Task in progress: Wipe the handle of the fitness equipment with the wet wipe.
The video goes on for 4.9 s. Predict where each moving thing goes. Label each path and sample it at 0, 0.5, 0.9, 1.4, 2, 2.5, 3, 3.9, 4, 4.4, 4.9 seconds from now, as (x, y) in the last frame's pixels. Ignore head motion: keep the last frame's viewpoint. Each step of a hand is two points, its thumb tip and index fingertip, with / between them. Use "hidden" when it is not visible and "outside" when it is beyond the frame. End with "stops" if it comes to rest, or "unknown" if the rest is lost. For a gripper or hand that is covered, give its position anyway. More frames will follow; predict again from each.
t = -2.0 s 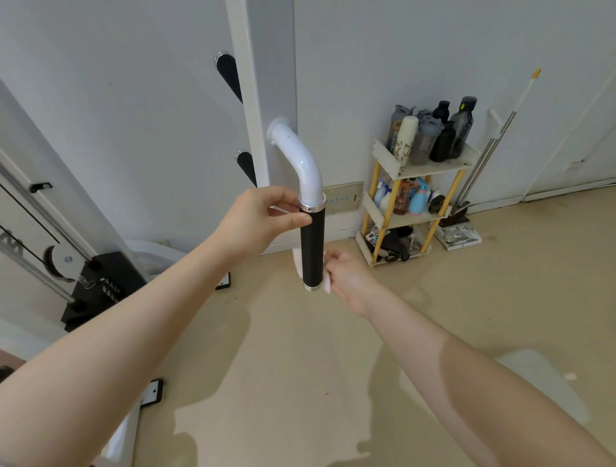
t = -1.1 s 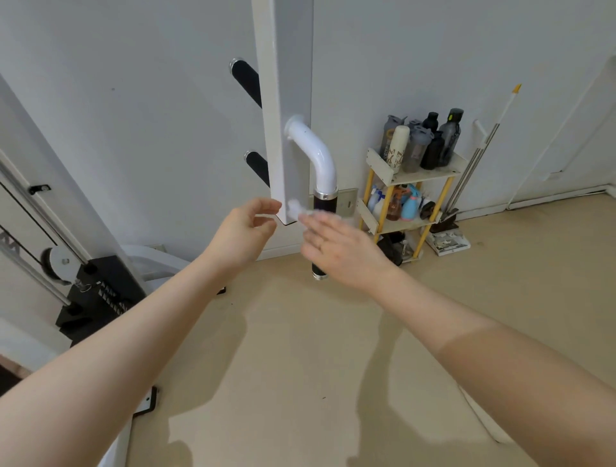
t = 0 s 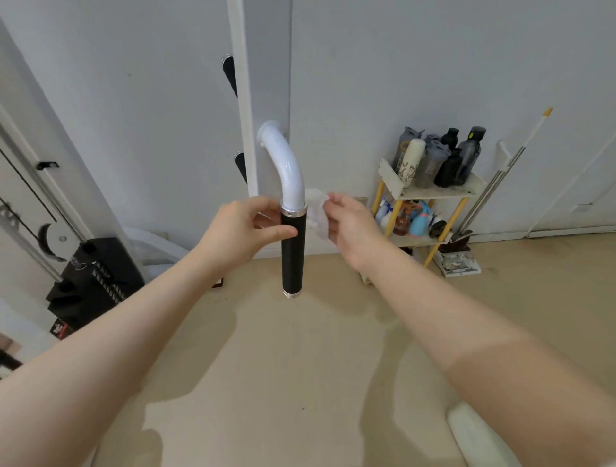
white wet wipe: (317, 210) (305, 268) (301, 262) (289, 269) (283, 271) (344, 250) (309, 225) (286, 250) (282, 237) (287, 216) (309, 234)
left hand: (296, 231)/(292, 214) (294, 230)/(278, 194) (290, 229)/(286, 205) (270, 232)/(282, 220) (239, 223)/(258, 205) (306, 226)/(314, 208) (292, 226)/(265, 183) (272, 234)/(270, 223) (268, 235)/(264, 229) (269, 234)/(281, 229) (297, 198)/(309, 179)
right hand: (322, 204)/(311, 200) (299, 250)/(285, 248) (300, 246)/(290, 239) (296, 251)/(289, 243) (305, 307)/(289, 295) (360, 244)/(351, 239) (301, 217)/(284, 211) (283, 240)/(263, 235) (283, 234)/(266, 222) (290, 217)/(284, 191) (321, 224)/(313, 232)

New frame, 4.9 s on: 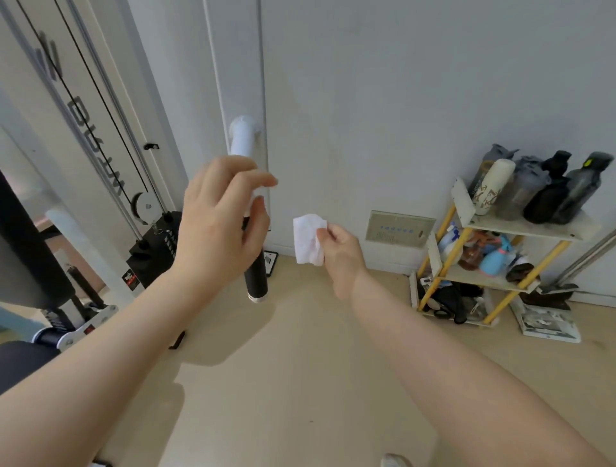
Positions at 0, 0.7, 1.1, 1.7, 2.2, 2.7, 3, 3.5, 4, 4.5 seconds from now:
white wet wipe: (309, 239) (292, 143) (263, 161) (260, 157) (256, 165) (257, 158) (274, 157) (262, 201) (259, 158) (258, 159)
left hand: (253, 194)/(266, 177) (303, 151)/(285, 142) (259, 170)/(249, 166) (271, 147)/(260, 168) (293, 170)/(264, 175) (260, 219)/(263, 167) (278, 187)/(265, 177) (280, 174)/(265, 177) (269, 176)/(260, 167) (285, 170)/(270, 164)
right hand: (322, 231)/(315, 238) (302, 141)/(287, 147) (273, 162)/(258, 156) (265, 157)/(253, 157) (275, 186)/(253, 186) (274, 177)/(251, 170) (284, 160)/(273, 159) (264, 193)/(249, 188) (273, 170)/(258, 166) (274, 160)/(253, 164)

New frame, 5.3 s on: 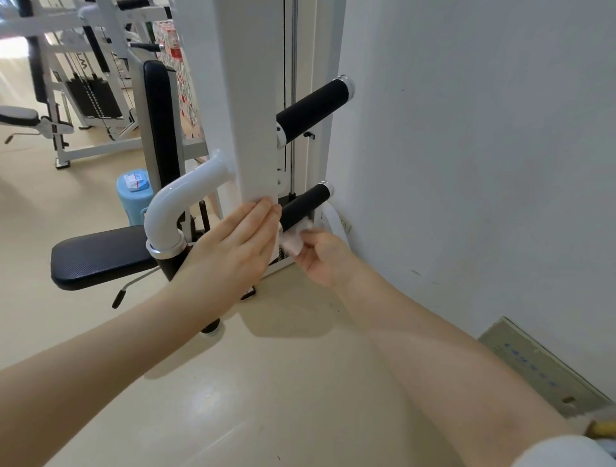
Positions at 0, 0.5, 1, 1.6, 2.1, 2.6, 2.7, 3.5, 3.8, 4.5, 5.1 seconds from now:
white wet wipe: (294, 239) (295, 228) (289, 216) (313, 120) (308, 107) (290, 101) (319, 82) (325, 123) (316, 116) (293, 101) (292, 102)
left hand: (250, 227)/(264, 208) (244, 224)/(265, 209) (256, 238)/(259, 222) (243, 182)/(268, 143) (241, 140)/(260, 141) (251, 169)/(258, 140) (251, 167)/(256, 137) (248, 161)/(253, 137) (246, 163)/(245, 138) (246, 162)/(247, 137) (251, 162)/(252, 140)
right hand: (299, 234)/(291, 225) (299, 219)/(293, 217) (289, 236)/(271, 226) (323, 123)/(307, 96) (316, 107)/(302, 99) (288, 109)/(279, 109) (323, 84)/(320, 85) (325, 126)/(317, 119) (313, 120)/(306, 117) (296, 109)/(289, 94) (302, 90)/(288, 109)

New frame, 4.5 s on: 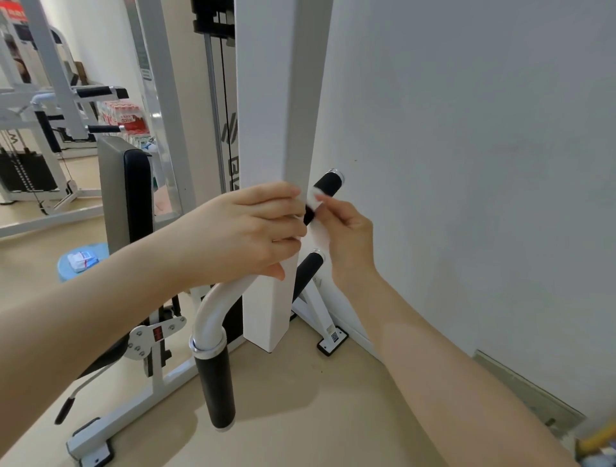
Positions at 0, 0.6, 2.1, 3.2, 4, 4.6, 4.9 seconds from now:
white wet wipe: (315, 198) (309, 197) (340, 199) (326, 200) (323, 187) (328, 176) (366, 211)
left hand: (289, 259)/(280, 233) (293, 258)/(286, 236) (297, 256)/(288, 237) (298, 261)/(287, 156) (286, 249)/(277, 160) (288, 249)/(276, 159) (291, 250)/(284, 159)
right hand: (316, 204)/(312, 194) (320, 189)/(304, 202) (337, 192)/(331, 189) (320, 217)/(314, 207) (336, 194)/(320, 185) (335, 189)/(317, 186) (362, 216)/(358, 210)

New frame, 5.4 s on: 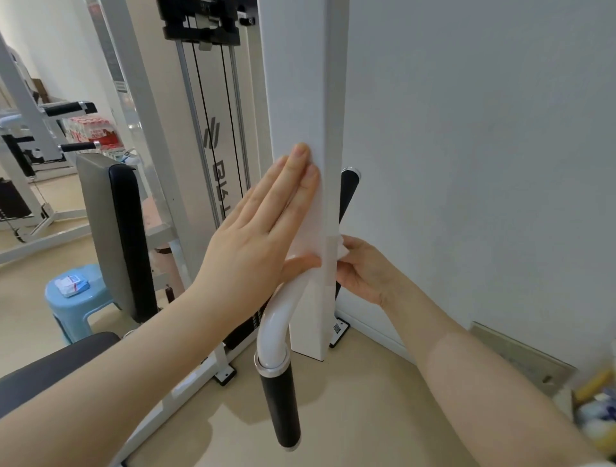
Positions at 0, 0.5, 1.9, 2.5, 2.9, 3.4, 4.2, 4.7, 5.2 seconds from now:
white wet wipe: (342, 251) (337, 321) outside outside outside outside outside outside outside
left hand: (322, 250)/(307, 161) (271, 266)/(281, 212) outside outside outside outside outside outside outside
right hand: (325, 252)/(312, 243) (340, 312)/(330, 318) outside outside outside outside outside outside outside

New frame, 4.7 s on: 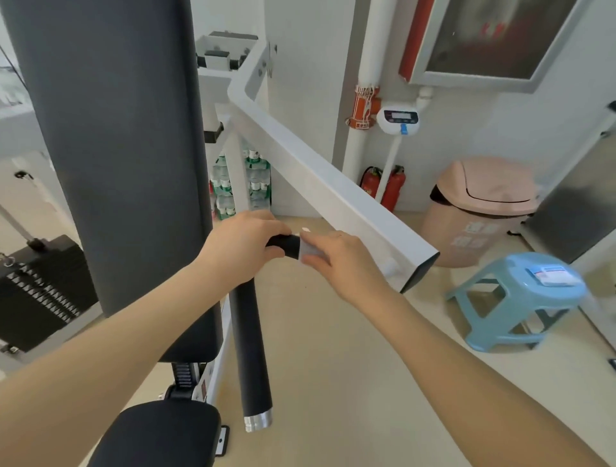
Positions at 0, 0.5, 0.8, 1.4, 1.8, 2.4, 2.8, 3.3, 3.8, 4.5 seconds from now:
white wet wipe: (310, 247) (334, 260) (317, 250) (235, 234) (231, 232) (258, 283) (262, 306) (235, 331) (226, 353) (227, 253)
left hand: (284, 243)/(293, 227) (283, 243)/(288, 226) (276, 244)/(283, 224) (246, 275)/(248, 258) (190, 273)/(202, 252) (225, 302)/(239, 249) (242, 311)/(243, 249) (241, 309)/(242, 245) (234, 299)/(242, 254) (219, 265)/(235, 240)
right hand: (306, 250)/(302, 234) (325, 267)/(329, 243) (313, 273)/(315, 245) (276, 254)/(240, 236) (256, 261)/(234, 244) (253, 281)/(244, 275) (261, 313)/(241, 291) (258, 317)/(241, 321) (253, 373)/(233, 364) (269, 274)/(232, 255)

